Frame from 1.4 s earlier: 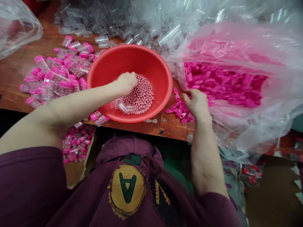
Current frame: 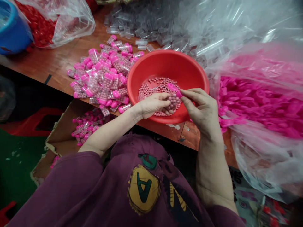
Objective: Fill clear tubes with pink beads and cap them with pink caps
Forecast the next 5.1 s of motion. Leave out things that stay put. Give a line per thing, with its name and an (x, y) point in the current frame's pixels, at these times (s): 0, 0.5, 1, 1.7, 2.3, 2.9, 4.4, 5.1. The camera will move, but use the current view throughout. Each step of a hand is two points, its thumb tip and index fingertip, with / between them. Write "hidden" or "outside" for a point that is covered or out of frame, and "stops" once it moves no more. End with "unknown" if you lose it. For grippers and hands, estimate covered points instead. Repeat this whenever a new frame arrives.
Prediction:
pink flip-top cap: (176, 90) (174, 93) (172, 89) (172, 89) (174, 93) (179, 93) (177, 98) (176, 96)
left hand: (173, 102)/(177, 101) (173, 100)/(174, 102) (173, 96)/(175, 97) (174, 93)/(173, 93) (179, 96)/(179, 95) (178, 93)/(178, 98) (181, 96)/(177, 102) (181, 98)/(180, 100)
right hand: (181, 96)/(175, 92) (180, 98)/(176, 95) (178, 95)/(174, 92) (175, 92)/(174, 90) (179, 100)/(175, 96) (161, 111)/(179, 87) (167, 108)/(174, 93) (169, 106)/(177, 93)

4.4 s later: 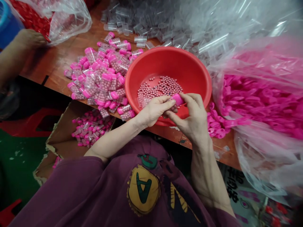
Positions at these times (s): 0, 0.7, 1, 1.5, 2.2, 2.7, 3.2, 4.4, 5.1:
clear plastic tube: (172, 105) (172, 102) (164, 86) hidden hidden hidden hidden hidden hidden
pink flip-top cap: (178, 99) (177, 97) (166, 79) hidden hidden hidden hidden hidden hidden
clear plastic tube: hidden hidden hidden (153, 101) (170, 81) (181, 89) (191, 97) (171, 97) (169, 100)
left hand: (182, 98)/(177, 104) (182, 100)/(180, 102) (172, 77)/(170, 83) (144, 87)/(151, 84) (166, 84)/(169, 79) (164, 86)/(165, 87) (189, 103)/(191, 102) (172, 98)/(174, 97) (172, 99)/(173, 100)
right hand: (167, 110)/(175, 94) (169, 108)/(177, 94) (158, 97)/(170, 75) (155, 107)/(152, 101) (176, 83)/(175, 84) (244, 107)/(236, 106) (196, 111)/(192, 112) (181, 98)/(181, 94) (178, 99)/(175, 95)

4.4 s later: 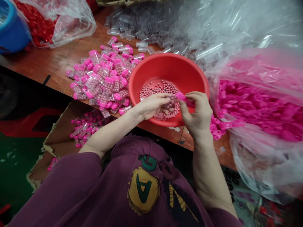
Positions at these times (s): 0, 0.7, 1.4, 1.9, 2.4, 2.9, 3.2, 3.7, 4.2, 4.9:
clear plastic tube: (171, 100) (170, 102) (170, 102) (169, 99) (170, 101) (169, 103) (171, 104) (170, 102) (168, 102) (171, 106)
pink flip-top cap: (181, 96) (176, 99) (177, 99) (175, 94) (176, 96) (175, 99) (177, 99) (175, 97) stops
left hand: (172, 100)/(175, 99) (172, 102)/(174, 102) (171, 100)/(173, 102) (173, 97)/(174, 96) (177, 97)/(175, 99) (178, 98)/(177, 99) (180, 100)/(178, 100) (182, 97)/(179, 100) (179, 102)/(175, 96) (178, 97)/(180, 104)
right hand: (180, 100)/(181, 96) (178, 101)/(175, 98) (179, 102)/(177, 99) (179, 96)/(177, 94) (178, 98)/(174, 97) (182, 104)/(182, 90) (167, 108)/(172, 95) (164, 105)/(173, 93) (166, 107)/(174, 95) (164, 107)/(172, 98)

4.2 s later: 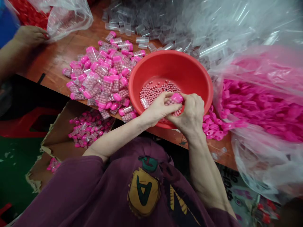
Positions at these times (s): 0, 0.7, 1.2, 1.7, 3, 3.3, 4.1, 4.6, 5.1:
clear plastic tube: (144, 103) (144, 103) (144, 103) (159, 95) (176, 98) (187, 101) (179, 114) (177, 112) (178, 109)
left hand: (182, 103)/(178, 97) (181, 98)/(183, 105) (109, 57)/(92, 30) (161, 98)/(160, 102) (174, 104)/(178, 101) (179, 105)/(185, 99) (176, 113)/(176, 113) (178, 103)/(175, 105) (182, 87)/(177, 103)
right hand: (168, 108)/(177, 95) (166, 108)/(175, 99) (148, 106)/(147, 97) (162, 101)/(161, 97) (207, 94)/(204, 90) (201, 94)/(195, 91) unknown

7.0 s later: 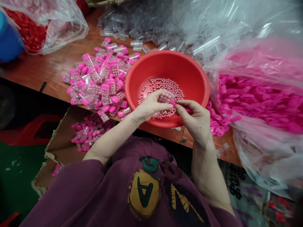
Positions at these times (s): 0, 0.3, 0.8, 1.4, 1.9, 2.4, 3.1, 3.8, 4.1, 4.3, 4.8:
clear plastic tube: (165, 98) (170, 99) (169, 101) (171, 103) (173, 105) (139, 73) hidden hidden hidden hidden hidden
pink flip-top cap: (174, 104) (177, 95) (174, 95) (177, 99) (176, 97) (143, 66) hidden hidden hidden hidden hidden
clear plastic tube: (163, 109) (163, 109) (163, 109) (163, 109) (163, 109) (163, 109) (171, 92) (182, 100) (187, 102) (189, 100) (174, 100)
left hand: (176, 106)/(171, 97) (177, 100)/(173, 101) (179, 95)/(175, 98) (180, 100)/(179, 100) (186, 98)/(179, 102) (144, 69)/(144, 71) (174, 95)/(172, 93) (173, 99)/(174, 102) (183, 109)/(187, 106) (188, 107)/(191, 104) (176, 103)/(177, 102)
right hand: (176, 102)/(177, 100) (183, 96)/(183, 94) (180, 97)/(176, 97) (173, 106)/(175, 95) (167, 106)/(173, 96) (168, 99)/(172, 86) (166, 103)/(172, 93) (179, 102)/(175, 104) (230, 103)/(218, 100) (212, 108)/(211, 112) (225, 94)/(228, 92)

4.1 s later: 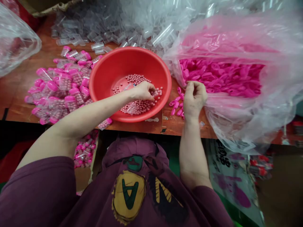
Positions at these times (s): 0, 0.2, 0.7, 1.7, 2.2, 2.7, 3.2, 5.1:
clear plastic tube: (154, 93) (152, 91) (137, 95) (137, 96) (136, 99) (136, 94) (134, 93) (140, 106)
pink flip-top cap: hidden hidden (178, 75) (135, 90) (137, 91) (138, 82) (133, 80) (144, 97)
left hand: (153, 100)/(154, 97) (152, 98)/(153, 94) (140, 97)/(140, 96) (138, 95)/(138, 97) (139, 94)/(137, 98) (136, 99)/(138, 89) (131, 87)/(136, 87) (148, 98)/(145, 103)
right hand: (188, 85)/(181, 85) (181, 92)/(182, 96) (179, 78)/(182, 76) (141, 94)/(137, 93) (142, 97)/(139, 95) (142, 87)/(142, 85) (136, 83)/(137, 81) (143, 72)/(136, 85)

